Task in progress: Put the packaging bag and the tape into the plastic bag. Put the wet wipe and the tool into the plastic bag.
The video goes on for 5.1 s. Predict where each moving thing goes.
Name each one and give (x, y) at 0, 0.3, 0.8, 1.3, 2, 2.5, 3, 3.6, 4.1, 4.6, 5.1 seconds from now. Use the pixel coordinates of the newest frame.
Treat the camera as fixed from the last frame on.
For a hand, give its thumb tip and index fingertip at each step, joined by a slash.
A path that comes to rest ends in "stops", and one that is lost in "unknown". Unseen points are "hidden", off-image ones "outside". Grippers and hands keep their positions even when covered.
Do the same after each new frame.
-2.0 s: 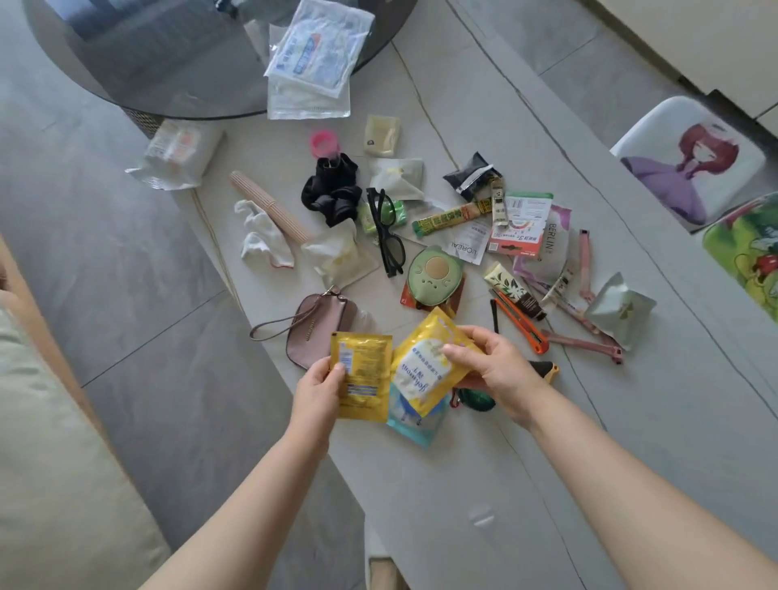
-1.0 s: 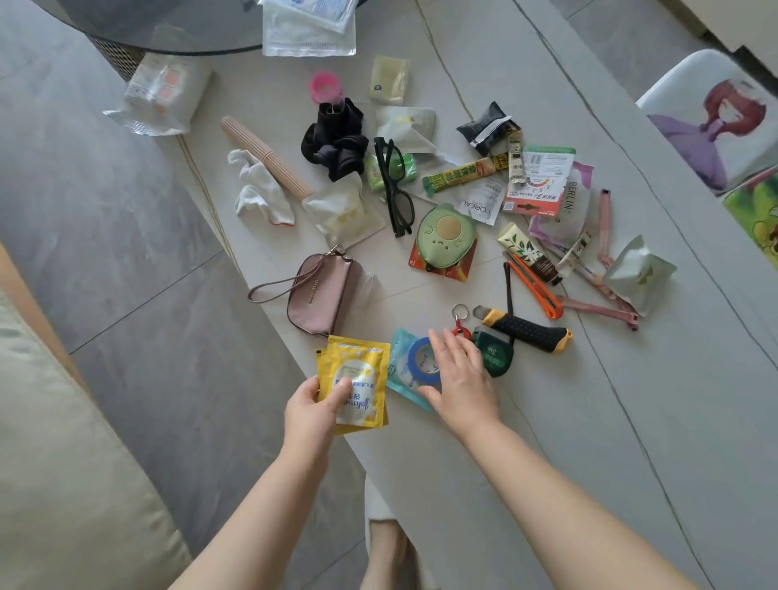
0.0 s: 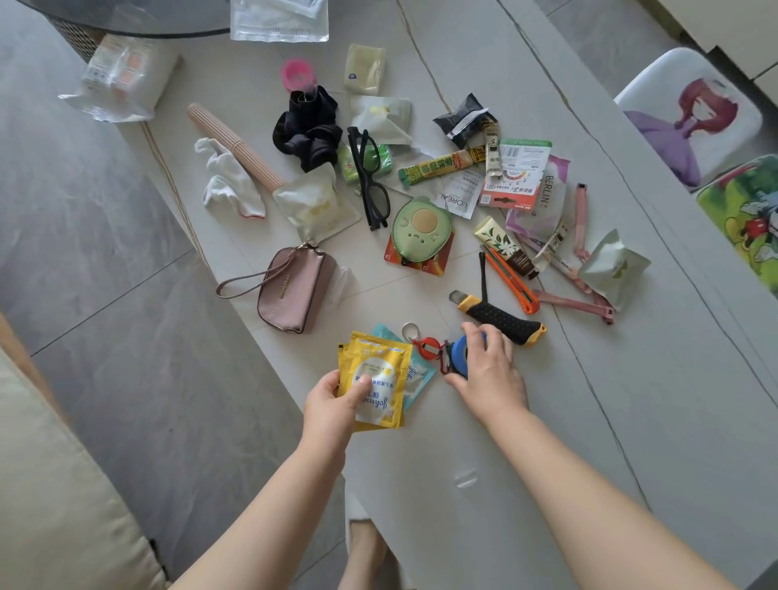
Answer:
yellow sachet with white label: (376, 381) (382, 391) (347, 477) outside outside outside outside outside stops
yellow sachet: (346, 366) (350, 377) (293, 477) outside hidden hidden hidden hidden hidden hidden hidden
blue tape roll: (462, 355) (475, 377) (459, 435) (231, 569) outside outside outside outside outside stops
dark green tape measure: (465, 374) (464, 380) (446, 488) outside hidden outside outside outside stops
left hand: (369, 376)/(368, 371) (374, 386)/(372, 381) (331, 493)/(331, 483) outside outside outside outside outside outside outside/(347, 582) (374, 417)/(369, 394)
right hand: (446, 367)/(466, 319) (458, 393)/(469, 355) (448, 507)/(441, 438) outside unknown

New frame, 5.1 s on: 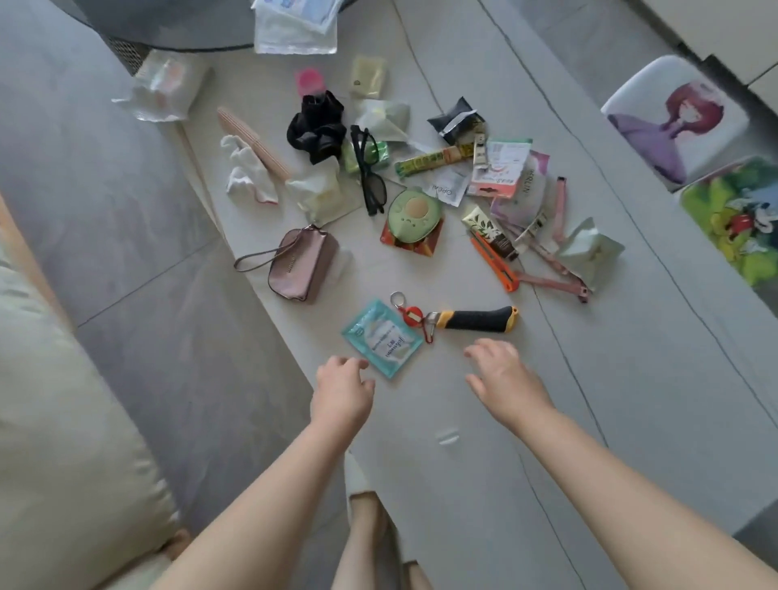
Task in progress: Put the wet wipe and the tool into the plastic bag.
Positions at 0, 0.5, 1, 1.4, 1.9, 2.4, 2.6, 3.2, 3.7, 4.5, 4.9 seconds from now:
teal wet wipe packet: (383, 337) (390, 339) (383, 347) (351, 344) (312, 343) (44, 535) outside hidden outside outside outside
black and yellow utility knife: (475, 320) (459, 320) (456, 292) (404, 303) (398, 303) (147, 532) hidden hidden outside outside outside
red keychain with carabiner: (413, 316) (413, 316) (413, 316) (406, 318) (389, 324) (36, 559) hidden hidden outside hidden hidden
left hand: (364, 373)/(362, 356) (376, 333)/(356, 306) (372, 347)/(363, 344) (347, 345)/(342, 334) (304, 347)/(301, 332) outside unknown
right hand: (468, 368)/(465, 345) (481, 338)/(473, 322) (455, 302)/(463, 295) (398, 316)/(413, 302) (383, 306)/(383, 302) (12, 539)/(50, 511) unknown

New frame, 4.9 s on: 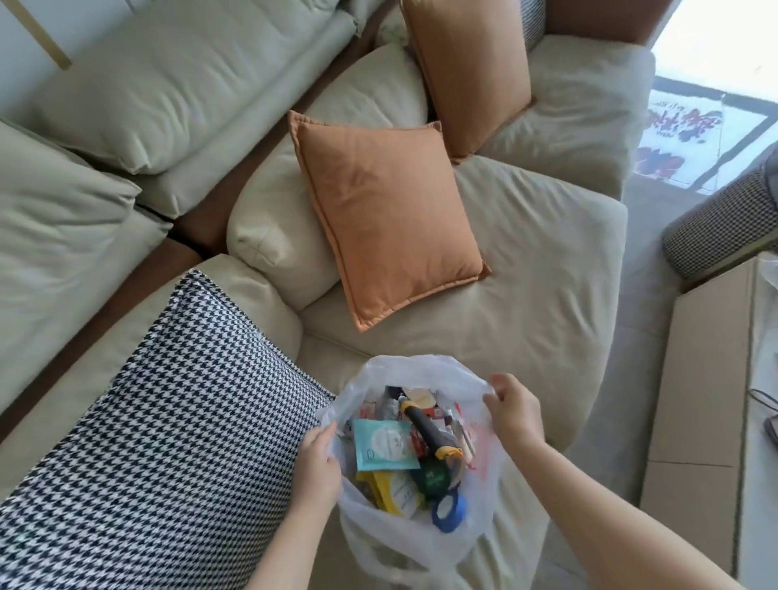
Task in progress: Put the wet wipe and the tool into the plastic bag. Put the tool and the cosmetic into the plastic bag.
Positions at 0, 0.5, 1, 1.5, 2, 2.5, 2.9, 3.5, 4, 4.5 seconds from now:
white plastic bag: (413, 462) (421, 463) (388, 413) stops
left hand: (324, 454)/(332, 419) (355, 477)/(353, 437) (606, 558)/(616, 568) outside outside outside outside outside outside outside
right hand: (493, 395)/(488, 381) (528, 427)/(522, 402) (740, 546)/(706, 519) outside outside outside outside outside outside outside

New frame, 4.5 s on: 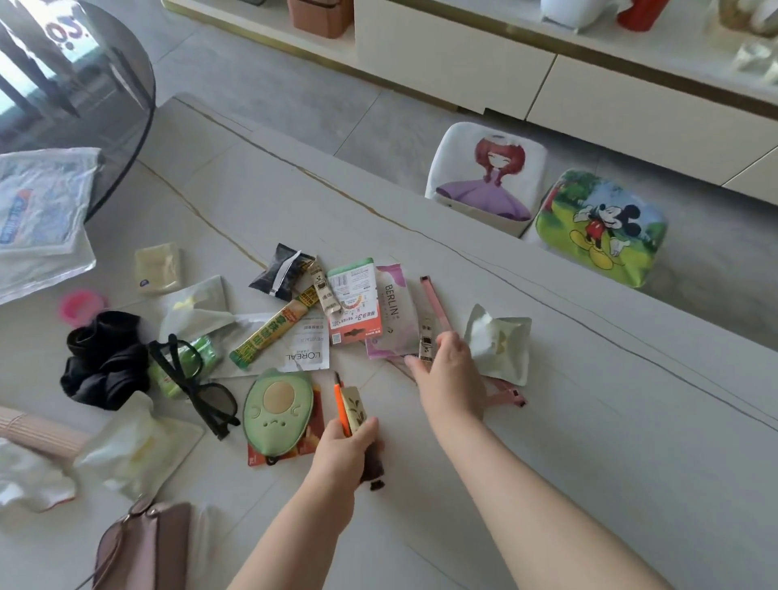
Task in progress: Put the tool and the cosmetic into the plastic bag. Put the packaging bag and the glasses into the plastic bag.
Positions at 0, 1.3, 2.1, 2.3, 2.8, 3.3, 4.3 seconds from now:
orange utility knife: (344, 414) (325, 505) hidden hidden hidden hidden hidden
leaf-patterned hand cream tube: (361, 432) (356, 512) outside hidden hidden hidden hidden
bunch of slim pink and white cosmetic tools: (427, 347) (444, 462) outside hidden hidden hidden hidden
left hand: (375, 417)/(374, 422) (368, 491)/(366, 491) unknown
right hand: (416, 351)/(440, 343) (438, 470)/(436, 466) unknown

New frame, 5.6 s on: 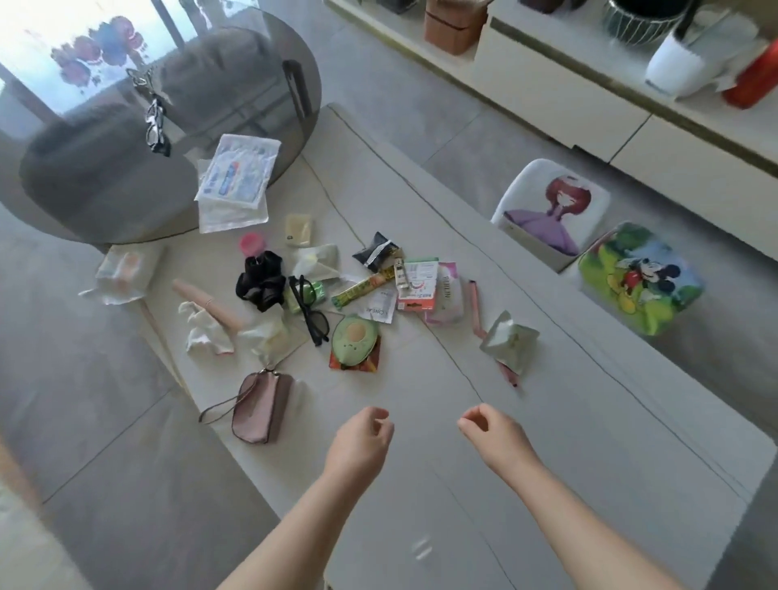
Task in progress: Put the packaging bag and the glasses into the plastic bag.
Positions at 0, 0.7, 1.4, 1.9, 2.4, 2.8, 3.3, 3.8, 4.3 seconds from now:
pale green sealed pouch: (509, 342) (507, 331) (435, 354) (417, 355) (413, 352) (410, 348) (376, 367) (315, 378) (285, 393)
pink folding razor: (508, 373) (508, 373) (508, 373) (491, 308) (436, 271) (398, 266) (353, 290) (332, 295) (306, 309)
green and yellow stick packet: (363, 287) (363, 287) (363, 287) (363, 287) (363, 287) (363, 287) (350, 293) (331, 288) (315, 318)
left hand: (388, 418)/(387, 409) (446, 375)/(431, 344) (434, 353)/(435, 355) (415, 353)/(416, 354) (413, 349)/(416, 350) (410, 346)/(411, 348) (379, 364)/(385, 361) (324, 381)/(334, 378) (299, 391)/(309, 389)
right hand: (460, 419)/(462, 422) (492, 354)/(514, 320) (473, 368)/(464, 343) (489, 318)/(495, 317) (437, 279)/(443, 272) (404, 276)/(411, 269) (372, 292)/(358, 273) (341, 306)/(346, 298) (304, 321)/(312, 322)

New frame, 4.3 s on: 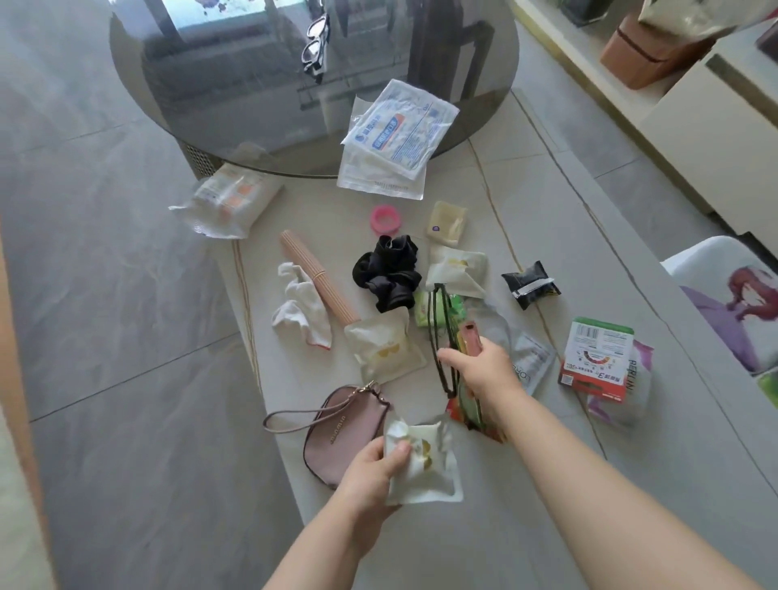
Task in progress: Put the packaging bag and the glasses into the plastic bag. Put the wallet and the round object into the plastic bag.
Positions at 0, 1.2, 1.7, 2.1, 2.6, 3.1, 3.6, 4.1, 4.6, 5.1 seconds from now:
green and yellow stick packet: (463, 353) outside outside outside outside outside outside outside outside hidden

